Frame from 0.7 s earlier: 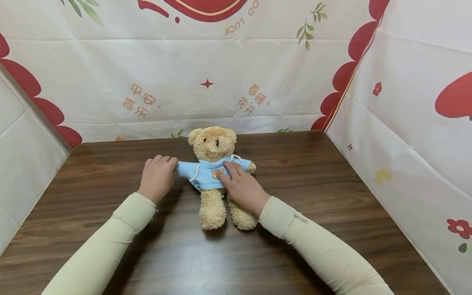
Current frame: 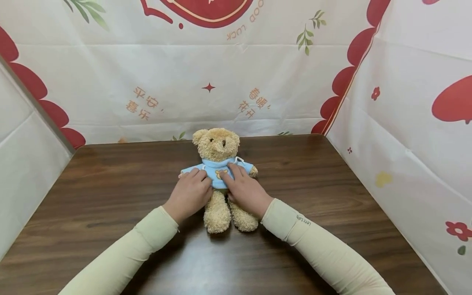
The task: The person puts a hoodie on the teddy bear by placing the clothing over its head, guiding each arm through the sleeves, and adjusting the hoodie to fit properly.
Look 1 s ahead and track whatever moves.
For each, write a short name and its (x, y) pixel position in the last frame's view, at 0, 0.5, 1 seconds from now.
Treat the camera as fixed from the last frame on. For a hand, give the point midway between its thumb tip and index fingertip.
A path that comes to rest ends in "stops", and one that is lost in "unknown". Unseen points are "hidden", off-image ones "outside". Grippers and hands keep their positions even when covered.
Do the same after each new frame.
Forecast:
left hand: (217, 186) (217, 178) (214, 174)
right hand: (232, 181) (236, 182) (253, 188)

